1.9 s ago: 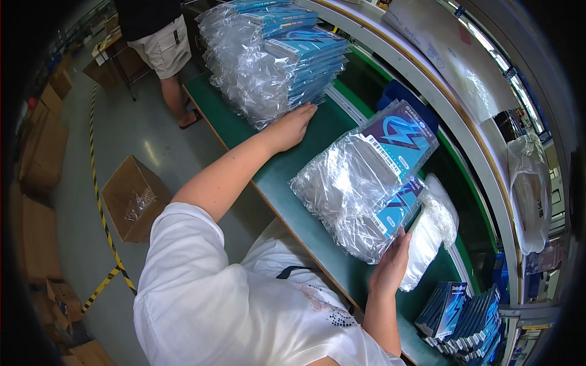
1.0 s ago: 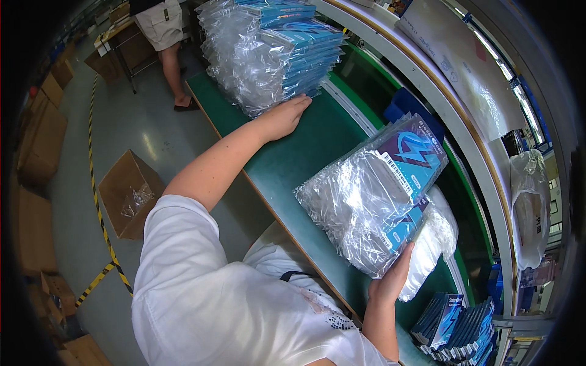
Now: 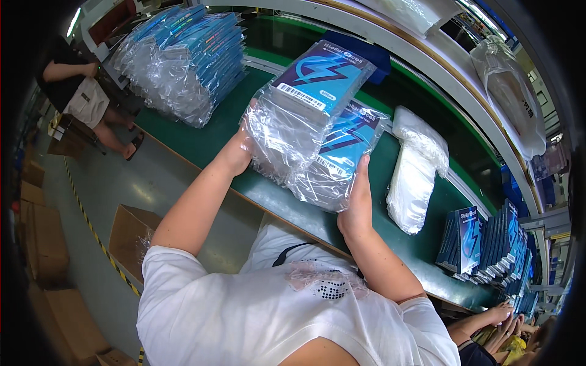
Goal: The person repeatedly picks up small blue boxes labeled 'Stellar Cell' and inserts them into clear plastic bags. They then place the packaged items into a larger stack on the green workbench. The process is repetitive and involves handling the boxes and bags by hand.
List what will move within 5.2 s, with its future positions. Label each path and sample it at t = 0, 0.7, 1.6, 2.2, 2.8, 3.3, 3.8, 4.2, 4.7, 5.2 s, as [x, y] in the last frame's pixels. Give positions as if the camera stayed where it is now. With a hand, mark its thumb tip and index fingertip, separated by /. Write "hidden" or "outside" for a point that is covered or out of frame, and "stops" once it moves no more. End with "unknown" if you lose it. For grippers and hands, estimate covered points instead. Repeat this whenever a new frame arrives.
stack of bagged blue boxes: [313, 128] [290, 109] [274, 99] [337, 116] stops
blue Stellar Cell box: [469, 239] [469, 239] [469, 239] [465, 232] [421, 248] [411, 240] [423, 228] [428, 210] [412, 187] [322, 99]
clear plastic bag: hidden hidden hidden [423, 196] [430, 188] [424, 187] [436, 196] [434, 191] [409, 188] [313, 104]
left hand: [251, 124]/[263, 104] [240, 105]/[253, 101] [190, 115]/[202, 108] [394, 214]/[403, 210] [407, 196]/[412, 193] [398, 193]/[400, 191] [412, 206]/[411, 193] [422, 204]/[425, 199] [386, 193]/[393, 185] [317, 116]/[315, 92]
right hand: [368, 159]/[344, 150] [345, 133]/[329, 130] [341, 136]/[333, 135] [453, 233]/[482, 218] [434, 243]/[423, 225] [423, 234]/[417, 214] [428, 230]/[427, 230] [408, 244]/[448, 206] [378, 246]/[397, 212] [419, 235]/[423, 218]

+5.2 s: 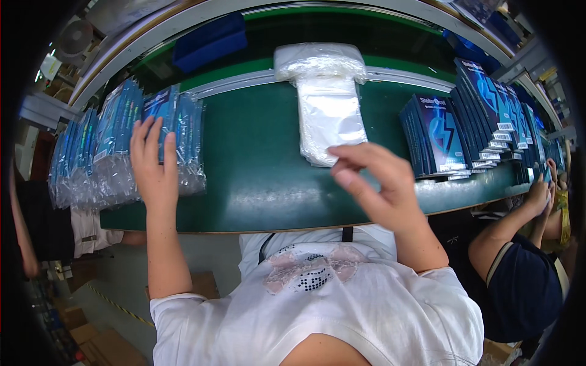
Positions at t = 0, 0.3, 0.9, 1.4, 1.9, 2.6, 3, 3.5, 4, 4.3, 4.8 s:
blue Stellar Cell box: [440, 134] [432, 130] [398, 169] [351, 179] [336, 157] [356, 167] [163, 114] [155, 124] stops
blue Stellar Cell box: hidden hidden [438, 138] [438, 138] [438, 138] [438, 138] [438, 138] [430, 130] [404, 176] [347, 185] [353, 161]
clear plastic bag: [331, 119] [331, 119] [339, 122] [335, 108] [334, 106] [350, 171] [162, 123] [155, 135] stops
clear plastic bag: hidden hidden hidden hidden hidden hidden [333, 122] [333, 122] [335, 124] [330, 109] [326, 103]
left hand: [174, 136]/[159, 120] [283, 151]/[287, 140] [319, 136]/[325, 129] [306, 133]/[311, 127] [329, 141]/[330, 124] [302, 156]/[325, 160] [160, 139]/[159, 109] [271, 145]/[275, 123] [320, 138]/[330, 128] [320, 135]/[327, 128] [310, 141]/[325, 131]
right hand: [343, 176]/[333, 153] [423, 135]/[439, 107] [406, 145]/[382, 136] [362, 157]/[350, 140] [345, 155]/[348, 166] [303, 224]/[284, 203] [345, 188]/[336, 165] [416, 141]/[437, 118] [425, 154]/[384, 142] [357, 165]/[337, 141] [368, 147]/[364, 139]

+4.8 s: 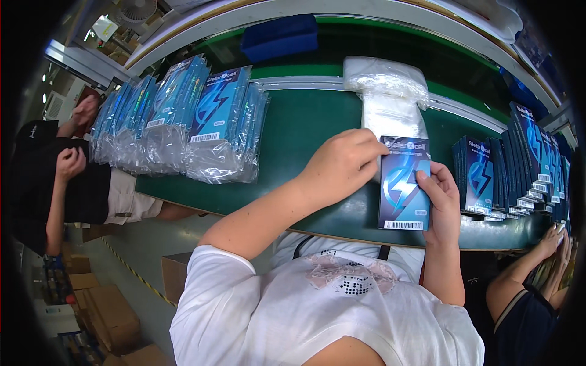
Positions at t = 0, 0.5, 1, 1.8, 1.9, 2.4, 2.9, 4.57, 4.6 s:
blue Stellar Cell box: [405, 183] [402, 196] [400, 192] [421, 193] [410, 183] [219, 97] stops
blue Stellar Cell box: [479, 176] [479, 176] [479, 176] [479, 176] [479, 176] [479, 176] [464, 164] [390, 167] [387, 161]
clear plastic bag: [394, 124] [397, 131] [403, 146] [416, 197] [403, 187] [218, 107] stops
clear plastic bag: hidden hidden hidden hidden hidden [392, 142] [392, 142] [376, 109] [369, 104]
left hand: [371, 156]/[386, 150] [370, 150]/[377, 139] [376, 166]/[372, 141] [388, 180]/[404, 177] [370, 186]/[385, 167] [231, 113]/[222, 96] [363, 164]/[378, 154] [373, 151]/[381, 141] [368, 145]/[376, 134]
right hand: [421, 173]/[418, 164] [420, 183]/[419, 157] [419, 186]/[420, 184] [377, 225]/[375, 214] [353, 256]/[348, 236] [450, 180]/[448, 174] [453, 181]/[470, 153] [393, 200]/[411, 165] [390, 207]/[415, 157]

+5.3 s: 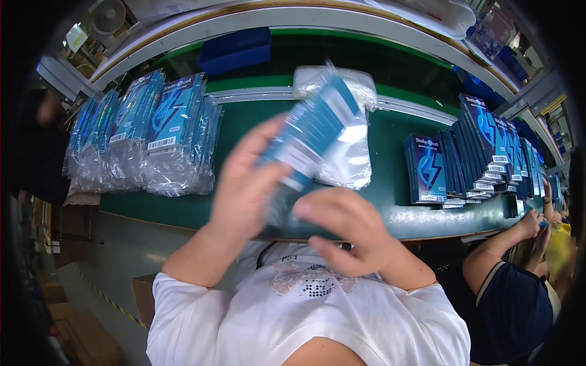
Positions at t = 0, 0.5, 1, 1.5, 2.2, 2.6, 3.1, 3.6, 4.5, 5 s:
blue Stellar Cell box: [313, 133] [180, 106] [175, 111] [175, 111] [175, 111] [175, 111] [175, 111] hidden hidden hidden
blue Stellar Cell box: [428, 168] [428, 168] [412, 162] [352, 210] [358, 174] [345, 159] [369, 187] [179, 106] [167, 102] [167, 102]
clear plastic bag: [309, 139] [178, 117] [173, 122] [173, 122] [173, 122] [173, 122] [173, 122] hidden hidden hidden
clear plastic bag: hidden [341, 144] [343, 145] [346, 134] [350, 140] [332, 104] [358, 199] [176, 116] [165, 114] [165, 114]
left hand: [287, 165]/[286, 118] [181, 118]/[173, 100] [317, 170]/[332, 166] [328, 154]/[336, 148] [336, 175]/[337, 164] [332, 149]/[341, 135] [351, 169]/[371, 179] [176, 123]/[175, 95] [284, 162]/[292, 141] [319, 165]/[329, 159]
right hand: [322, 234]/[301, 205] [419, 167]/[423, 145] [402, 180]/[421, 151] [366, 191]/[346, 172] [371, 167]/[375, 171] [350, 191]/[366, 153] [356, 212]/[346, 208] [339, 208]/[333, 185] [400, 181]/[421, 160] [429, 173]/[415, 155]

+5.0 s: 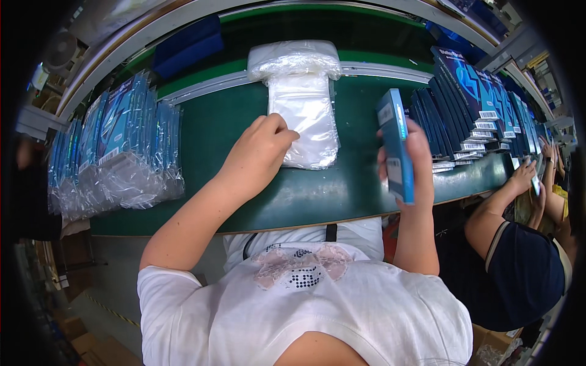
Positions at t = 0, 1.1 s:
blue Stellar Cell box: [396, 146] [325, 163]
clear plastic bag: [304, 121] [300, 99]
left hand: [284, 147]/[293, 139] [283, 145]/[290, 127]
right hand: [405, 138]/[389, 120] [334, 145]/[331, 133]

